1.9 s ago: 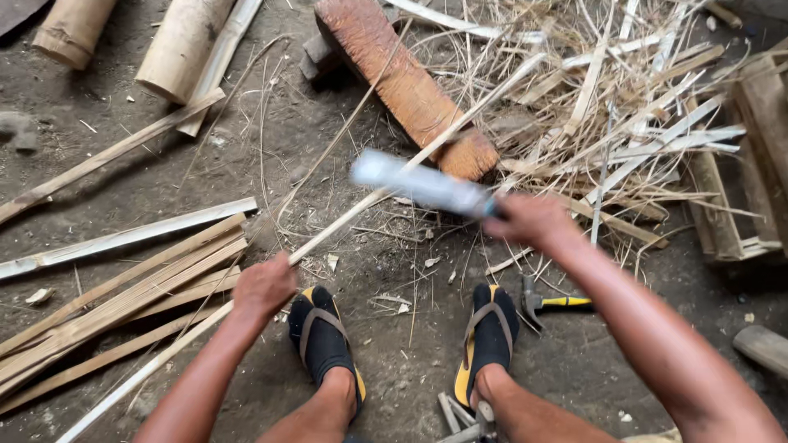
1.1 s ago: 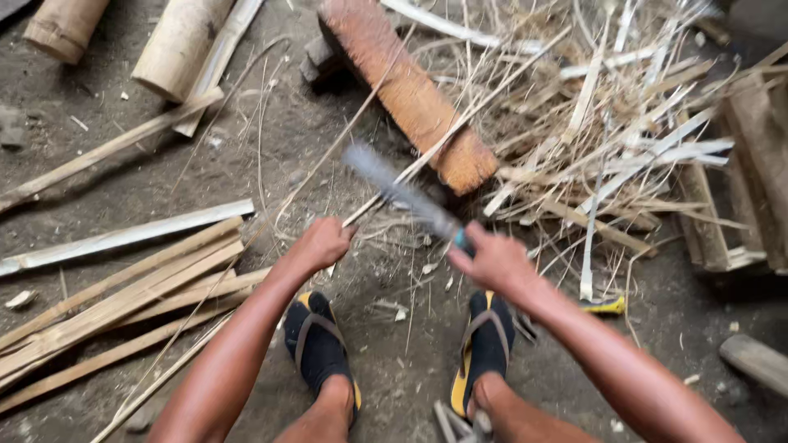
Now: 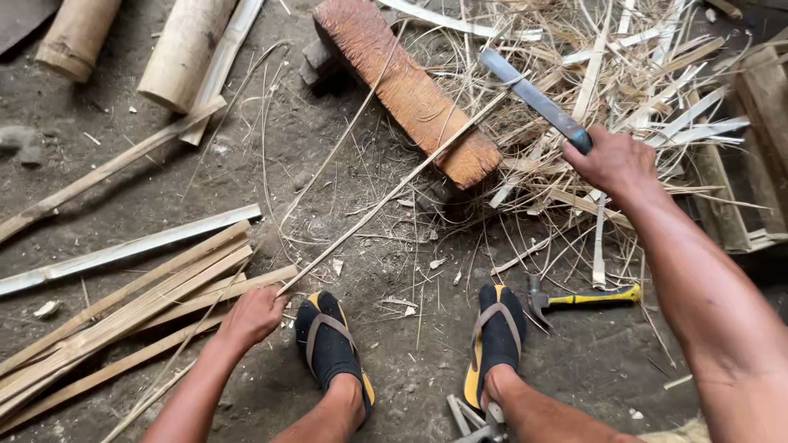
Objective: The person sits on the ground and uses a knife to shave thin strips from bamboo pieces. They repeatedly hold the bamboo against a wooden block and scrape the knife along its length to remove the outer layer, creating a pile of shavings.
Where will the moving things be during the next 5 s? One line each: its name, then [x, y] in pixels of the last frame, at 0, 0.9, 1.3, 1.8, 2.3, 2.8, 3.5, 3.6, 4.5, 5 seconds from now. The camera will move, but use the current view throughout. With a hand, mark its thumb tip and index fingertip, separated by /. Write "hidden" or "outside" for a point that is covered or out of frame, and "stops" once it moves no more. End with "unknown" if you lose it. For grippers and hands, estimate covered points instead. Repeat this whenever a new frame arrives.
long knife with dark handle: [542, 105] [606, 197] [489, 232] [463, 251] [385, 274] [305, 296] [336, 311] [381, 301] [364, 293] [362, 272]
long thin bamboo strip: [308, 268] [306, 248] [316, 29] [268, 63] outside outside outside outside outside outside
left hand: [281, 292]/[276, 295] [321, 241]/[318, 258] [315, 50]/[311, 74] [294, 30]/[317, 68] [6, 228]/[124, 292] outside/[107, 418] [16, 383]/[127, 394] [4, 414]/[115, 416] outside/[138, 436] [7, 425]/[114, 422]
right hand: [555, 143]/[579, 152] [624, 251]/[639, 241] [481, 267]/[493, 261] [444, 301]/[460, 285] [397, 357]/[414, 327] [363, 363]/[371, 339] [365, 364]/[377, 329] [385, 346]/[398, 314] [376, 363]/[391, 329] [371, 374]/[386, 346]

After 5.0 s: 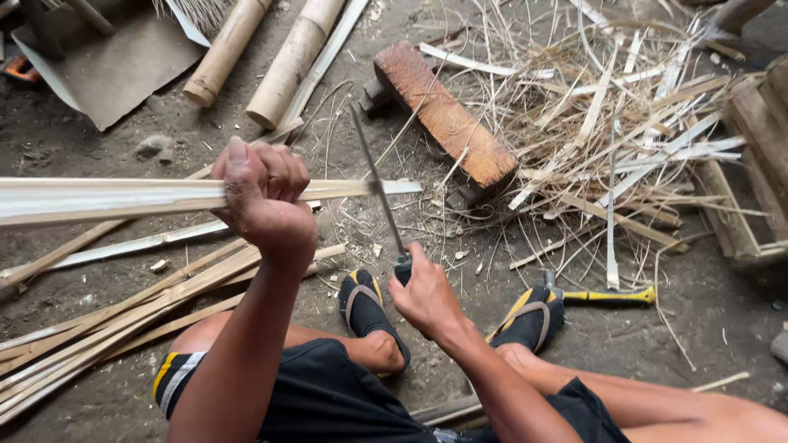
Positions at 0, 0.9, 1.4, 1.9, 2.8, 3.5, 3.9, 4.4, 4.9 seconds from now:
long knife with dark handle: [385, 207] [377, 192] [415, 206] [452, 146] [468, 158] [454, 207] [406, 171] [481, 194] [432, 189]
long thin bamboo strip: [228, 194] [211, 171] [244, 126] [260, 14] outside [270, 91] [246, 83] [252, 84] [274, 101]
left hand: [233, 152]/[256, 188] [229, 124]/[251, 163] [268, 75]/[289, 122] outside/[306, 21] outside [297, 58]/[331, 118] [264, 39]/[305, 103] [285, 41]/[308, 104] [331, 68]/[331, 124]
right hand: [388, 282]/[401, 266] [402, 259]/[410, 238] [423, 243]/[432, 227] [439, 215]/[460, 197] [477, 214]/[483, 200] [455, 258]/[468, 233] [432, 255]/[444, 236] [485, 247]/[493, 230] [444, 269]/[453, 252]

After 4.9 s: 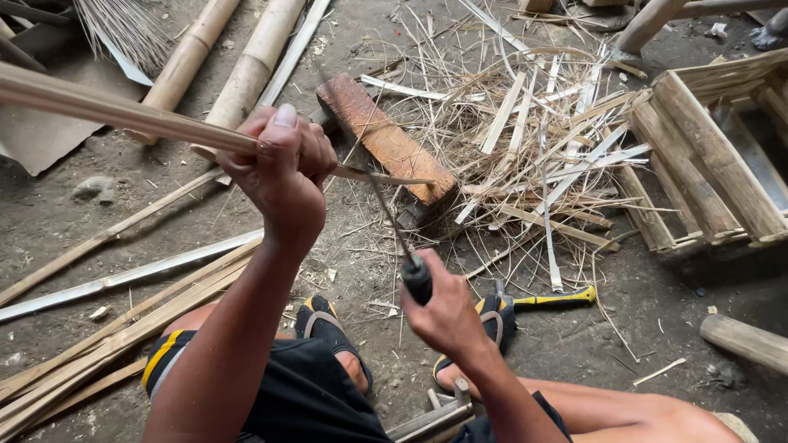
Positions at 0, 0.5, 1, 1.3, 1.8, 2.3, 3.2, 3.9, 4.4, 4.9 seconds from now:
long knife with dark handle: [389, 215] [376, 195] [436, 205] [397, 218] [442, 220] [445, 225] [394, 180] [416, 193] [386, 159] [412, 192]
long thin bamboo strip: [240, 144] [187, 124] [192, 117] [206, 119] [208, 109] [234, 95] [275, 103] [247, 90] [290, 111] [234, 104]
left hand: [288, 116]/[290, 161] [199, 91]/[225, 132] [200, 94]/[239, 129] [213, 84]/[251, 114] [210, 77]/[248, 116] [237, 70]/[268, 85] [312, 105]/[314, 135] [250, 74]/[263, 105] [328, 115]/[341, 136] [255, 87]/[276, 110]
right hand: [406, 287]/[413, 271] [395, 257]/[401, 241] [445, 252]/[451, 240] [405, 255]/[411, 237] [442, 263]/[452, 254] [441, 275]/[452, 267] [406, 249]/[420, 232] [432, 254]/[440, 238] [402, 258]/[416, 239] [425, 249]/[433, 231]

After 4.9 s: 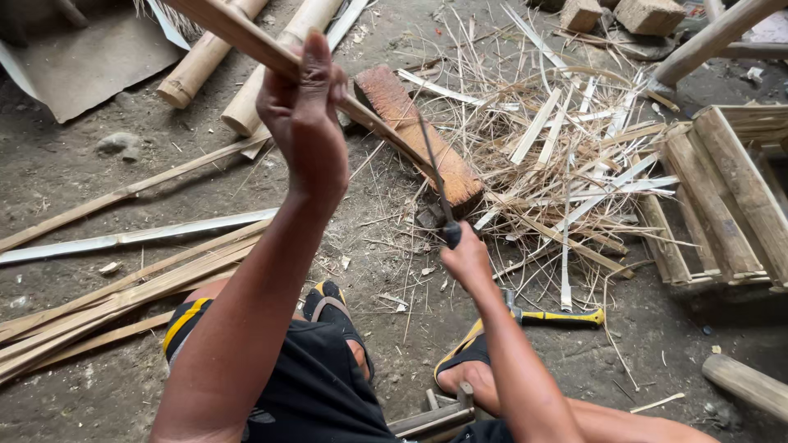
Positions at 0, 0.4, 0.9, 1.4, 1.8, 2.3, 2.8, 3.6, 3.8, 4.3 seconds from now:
long knife with dark handle: [438, 185] [396, 131] [449, 201] [331, 194] [294, 247] [386, 197] [445, 179] [461, 193] [438, 193] [271, 215]
long thin bamboo strip: [295, 70] [296, 39] [297, 68] [89, 175] [70, 324] hidden hidden hidden hidden hidden
long thin bamboo shaving: [367, 159] [367, 159] [367, 159] [367, 159] [367, 159] [371, 123] [438, 119] [451, 120] [432, 102] hidden
left hand: [321, 55]/[336, 83] [320, 30]/[333, 54] [300, 53]/[309, 49] [89, 168]/[80, 171] [126, 285]/[105, 300] [316, 193]/[320, 192] [413, 192]/[414, 192] [449, 157]/[445, 158] [416, 135]/[428, 109] [180, 214]/[177, 202]
right hand: [444, 244]/[453, 227] [426, 237]/[435, 221] [451, 252]/[462, 241] [352, 254]/[362, 238] [318, 287]/[325, 270] [378, 253]/[390, 249] [435, 218]/[447, 214] [438, 230]/[449, 231] [406, 232]/[417, 234] [286, 264]/[298, 258]

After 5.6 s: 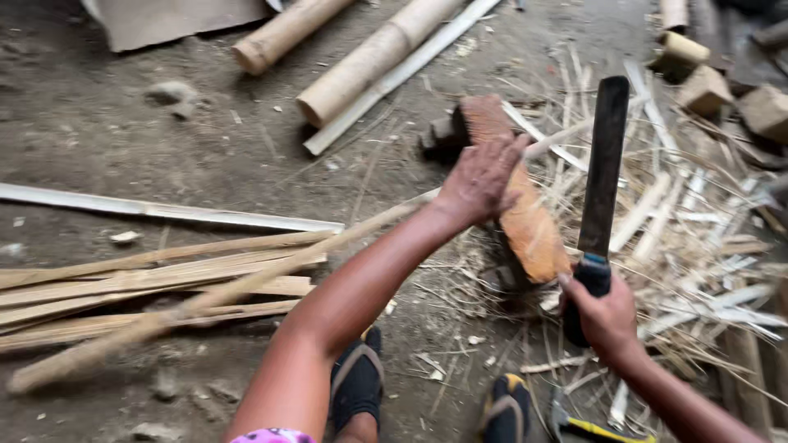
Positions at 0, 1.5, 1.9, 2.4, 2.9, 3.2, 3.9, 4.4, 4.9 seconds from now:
long knife with dark handle: [600, 203] [562, 256] [541, 308] [528, 284] [489, 283] [460, 307] [557, 225] [512, 238] [612, 222]
long bamboo strip with nodes: [326, 246] [559, 229] [539, 221] [542, 226] [551, 253] [549, 250] [503, 234] [484, 233] [454, 257]
left hand: [512, 190]/[520, 141] [462, 283]/[459, 290] [449, 253]/[439, 260] [445, 236]/[457, 226] [437, 306]/[420, 322] [409, 314]/[393, 323] [353, 289]/[336, 291] [390, 268]/[383, 274] [317, 310]/[333, 291]
right hand: [565, 279]/[573, 276] [561, 327]/[576, 309] [569, 377]/[582, 350] [553, 356]/[564, 330] [560, 341]/[557, 314] [545, 345]/[529, 316] [586, 292]/[598, 278] [568, 310]/[567, 288] [628, 294]/[637, 275]

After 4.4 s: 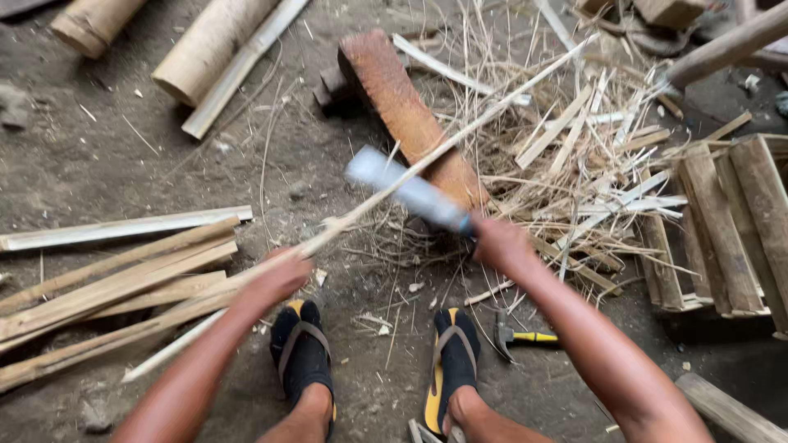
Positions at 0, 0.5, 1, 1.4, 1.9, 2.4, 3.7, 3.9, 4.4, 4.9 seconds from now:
long knife with dark handle: [419, 197] [503, 156] [471, 223] [513, 238] [480, 230] [495, 236] [515, 204] [466, 206] [444, 206] [432, 229]
long bamboo strip with nodes: [369, 203] [340, 237] [425, 177] [425, 177] [425, 177] [425, 177] [458, 149] [456, 159] [442, 183] [447, 199]
curved thin bamboo shaving: hidden hidden [362, 140] [360, 127] [467, 218] hidden hidden hidden hidden hidden
left hand: [306, 263]/[303, 270] [239, 330]/[254, 304] [267, 214]/[259, 205] [336, 179]/[343, 179] [431, 239]/[435, 244] [408, 225]/[430, 209] [385, 249]/[362, 200] [332, 255]/[313, 240] [323, 291]/[319, 295] [327, 286]/[323, 287]
right hand: [485, 250]/[479, 229] [532, 219]/[536, 199] [476, 277]/[492, 260] [490, 264]/[497, 268] [469, 288]/[480, 287] [482, 281]/[489, 286] [498, 247]/[505, 254] [496, 270]/[509, 255] [488, 280]/[487, 269] [473, 289]/[477, 273]

